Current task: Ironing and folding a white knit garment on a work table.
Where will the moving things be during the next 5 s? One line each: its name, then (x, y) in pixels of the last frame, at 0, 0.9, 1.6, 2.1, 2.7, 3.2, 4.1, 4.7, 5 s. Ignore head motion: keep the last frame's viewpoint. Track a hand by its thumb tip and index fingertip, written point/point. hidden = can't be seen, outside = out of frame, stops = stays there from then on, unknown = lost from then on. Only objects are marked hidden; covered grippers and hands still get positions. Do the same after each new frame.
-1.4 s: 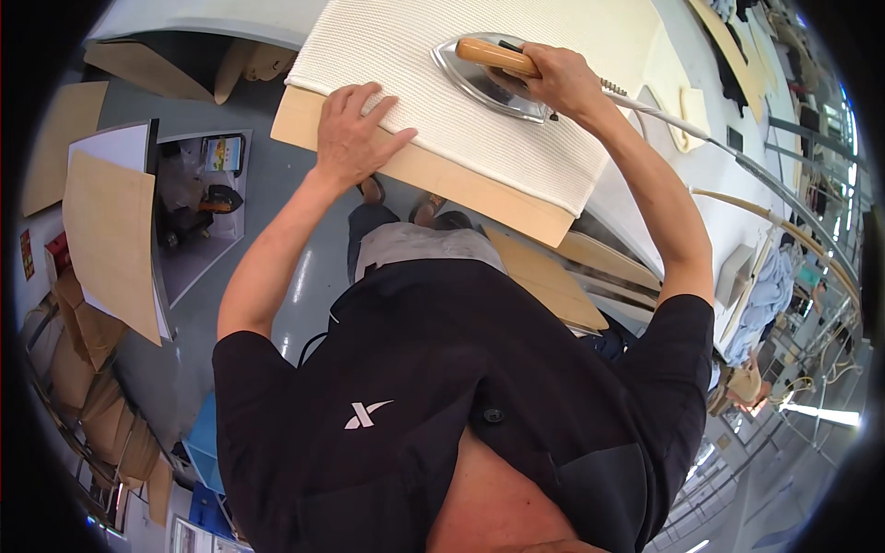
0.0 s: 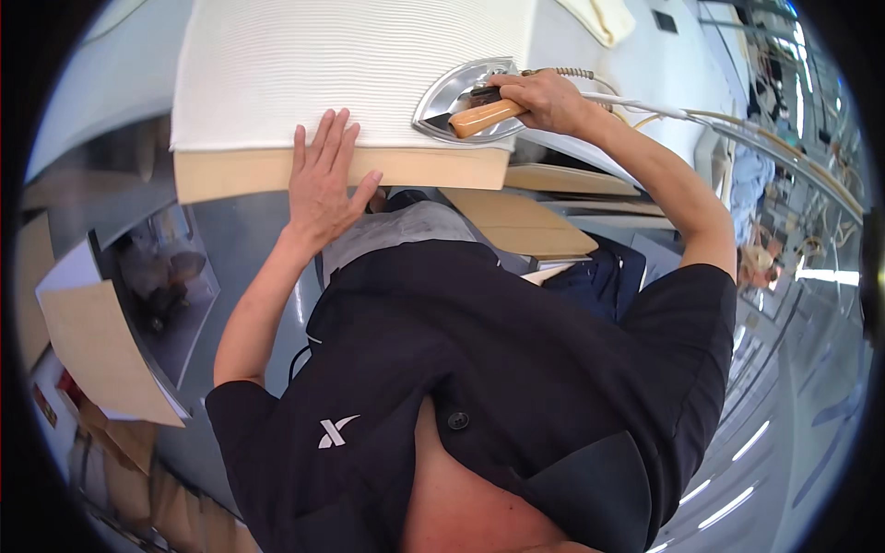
steam iron with wooden handle: (473, 104) (537, 101) (391, 58) (285, 37) (223, 146) (500, 148) (560, 117) (382, 115) (274, 43)
left hand: (373, 170)/(359, 123) (472, 172)/(467, 143) (367, 169)/(342, 135) (258, 142)/(226, 119) (215, 269)/(225, 270) (275, 240)/(280, 251) (473, 178)/(472, 135) (244, 126)/(226, 94) (134, 150)/(147, 137)
right hand: (519, 106)/(515, 100) (548, 97)/(568, 95) (406, 54)/(428, 41) (305, 18)/(318, 8) (226, 132)/(230, 114) (535, 157)/(533, 150) (590, 120)/(590, 108) (408, 115)/(408, 109) (285, 52)/(306, 44)

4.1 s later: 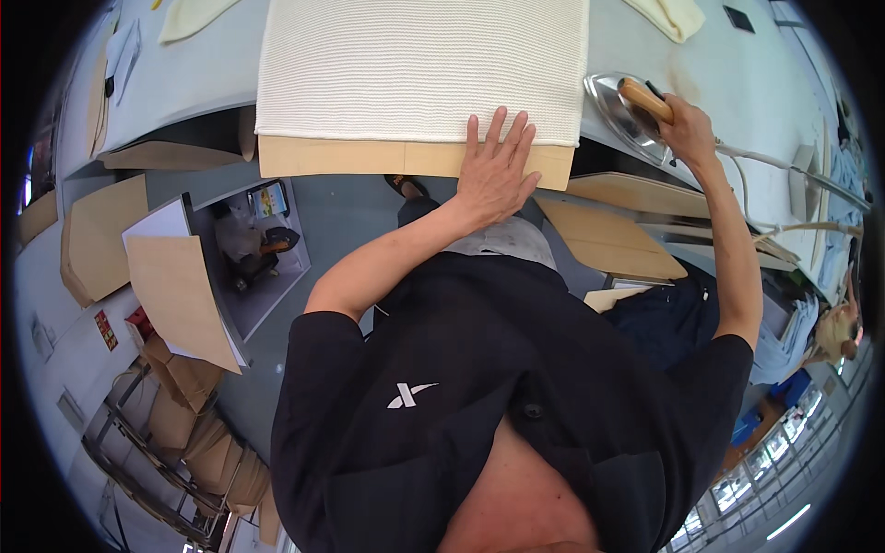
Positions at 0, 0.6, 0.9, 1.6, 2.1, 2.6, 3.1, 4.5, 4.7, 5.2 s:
steam iron with wooden handle: (631, 115) (429, 109) (329, 50) (661, 102) outside outside outside (690, 106) stops
white knit sweater: (422, 66) (422, 66) (422, 66) (422, 66) (422, 66) (422, 66) (422, 66) (417, 6) outside outside
tan garment-shaping board: (412, 158) (412, 158) (412, 158) (412, 158) (412, 158) (412, 158) (412, 158) (443, 170) (358, 160) (747, 66)
left hand: (535, 176)/(532, 131) (314, 120)/(297, 93) (223, 136)/(237, 126) (310, 64)/(304, 44) outside outside (205, 79)/(201, 73) (233, 91)/(264, 97) (173, 54)/(233, 47) (505, 74)/(534, 80)
right hand: (665, 119)/(664, 106) (461, 110)/(460, 105) (346, 57)/(364, 50) (675, 99)/(685, 117) (583, 4)/(593, 7) outside outside (345, 192)/(310, 140) (342, 157)/(292, 136) (596, 146)/(705, 83)

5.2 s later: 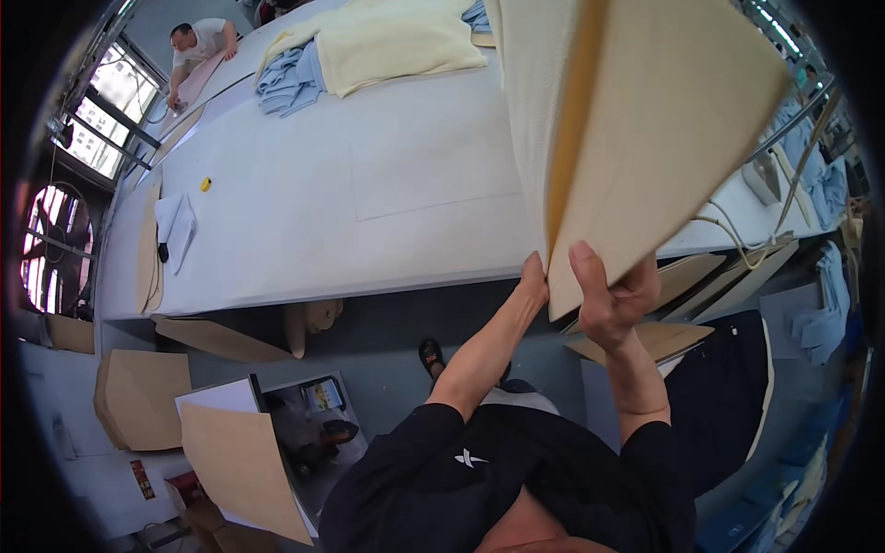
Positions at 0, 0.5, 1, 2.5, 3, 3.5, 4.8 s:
white knit sweater: (536, 97) (468, 190) (455, 206) (473, 201) (453, 202) (441, 206) (470, 225)
tan garment-shaping board: (657, 138) (490, 315) (544, 242) stops
left hand: (512, 249)/(533, 245) (342, 291)/(355, 305) (293, 231)/(283, 214) (575, 164)/(573, 147) (287, 199)/(295, 204) (272, 202)/(254, 205) (344, 199)/(345, 201)
right hand: (580, 265)/(609, 205) (567, 307)/(550, 299) (553, 237)/(552, 250) (589, 119)/(588, 115) (513, 98)/(507, 89) (366, 133)/(368, 117) (583, 167)/(585, 178)

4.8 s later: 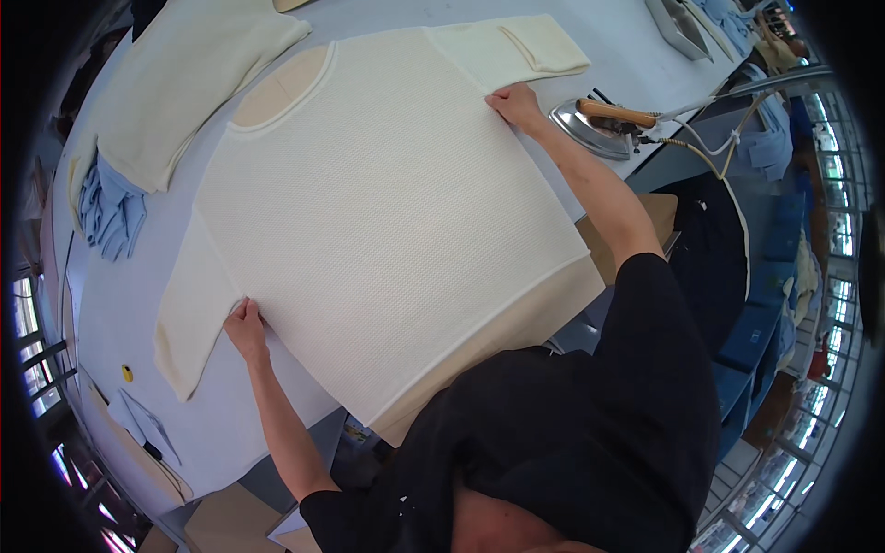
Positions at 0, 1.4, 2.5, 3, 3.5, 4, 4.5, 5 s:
left hand: (249, 304)/(250, 299) (352, 172)/(324, 143) (242, 139)/(234, 128) (249, 136)/(231, 128) (325, 143)/(299, 125) (328, 136)/(300, 120) (345, 100)/(320, 89) (431, 54)/(413, 36)
right hand: (495, 101)/(501, 113) (438, 48)/(433, 33) (339, 58)/(330, 45) (335, 49)/(336, 46) (346, 114)/(335, 87) (344, 94)/(343, 70) (430, 94)/(420, 84) (623, 139)/(629, 134)

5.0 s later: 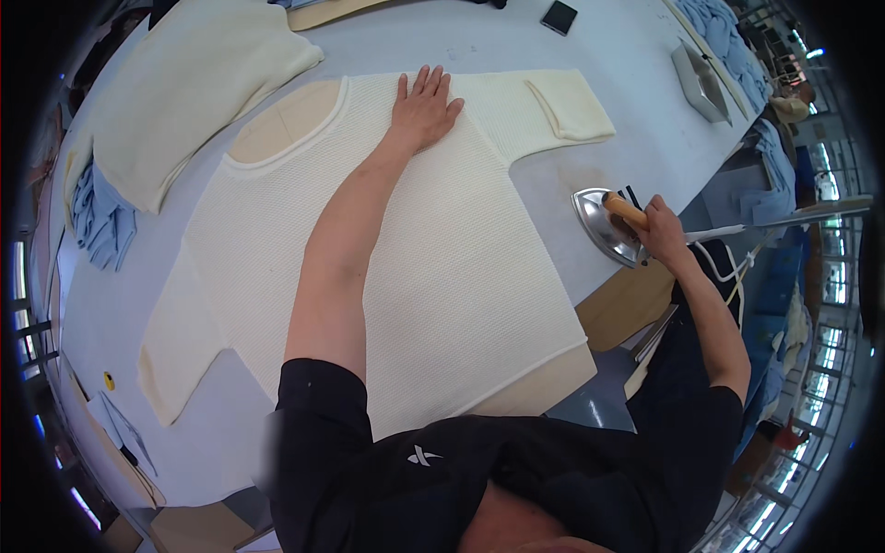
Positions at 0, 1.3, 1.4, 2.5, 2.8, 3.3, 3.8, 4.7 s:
steam iron with wooden handle: (613, 224) (402, 52) (396, 50) (233, 171) (233, 194) (230, 224) (263, 349) (495, 227)
left hand: (453, 102)/(436, 78) (441, 129)/(406, 101) (432, 129)/(397, 102) (188, 255)/(180, 242) (192, 245)/(190, 243) (186, 273)/(182, 254) (186, 283)/(185, 265) (501, 106)/(475, 92)
right hand: (639, 220)/(646, 215) (395, 41)/(408, 37) (391, 41)/(403, 36) (220, 157)/(232, 144) (219, 178)/(232, 164) (214, 220)/(226, 196) (267, 350)/(272, 340) (520, 227)/(530, 218)

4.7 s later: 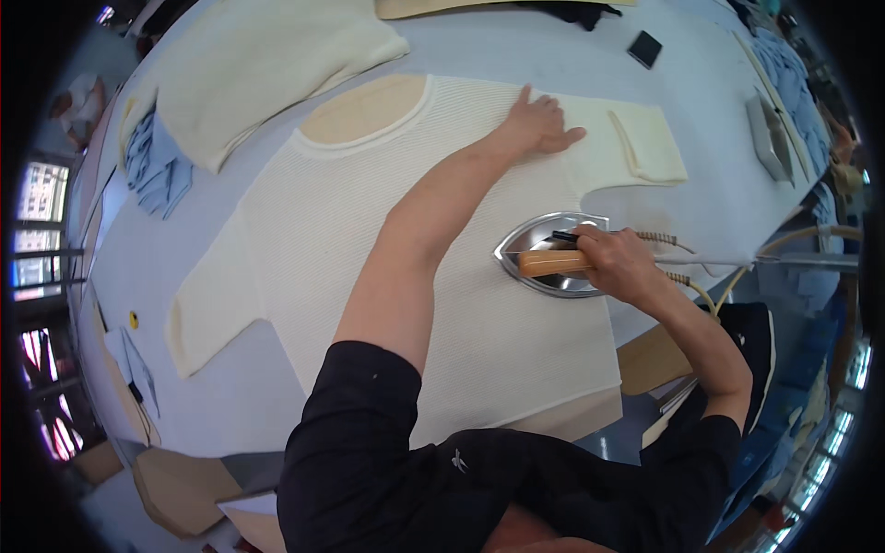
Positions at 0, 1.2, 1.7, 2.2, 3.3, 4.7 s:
steam iron with wooden handle: (556, 254) (310, 144) (448, 188) (492, 81) (286, 285) (459, 236)
left hand: (577, 132)/(552, 114) (298, 263)/(289, 237) (323, 134)/(305, 117) (400, 199)/(376, 161) (259, 331)/(244, 312) (535, 382)/(531, 346)
right hand: (579, 258)/(591, 251) (321, 130)/(335, 119) (470, 169)/(485, 162) (495, 59)/(517, 59) (278, 275)/(284, 269) (460, 222)/(486, 218)

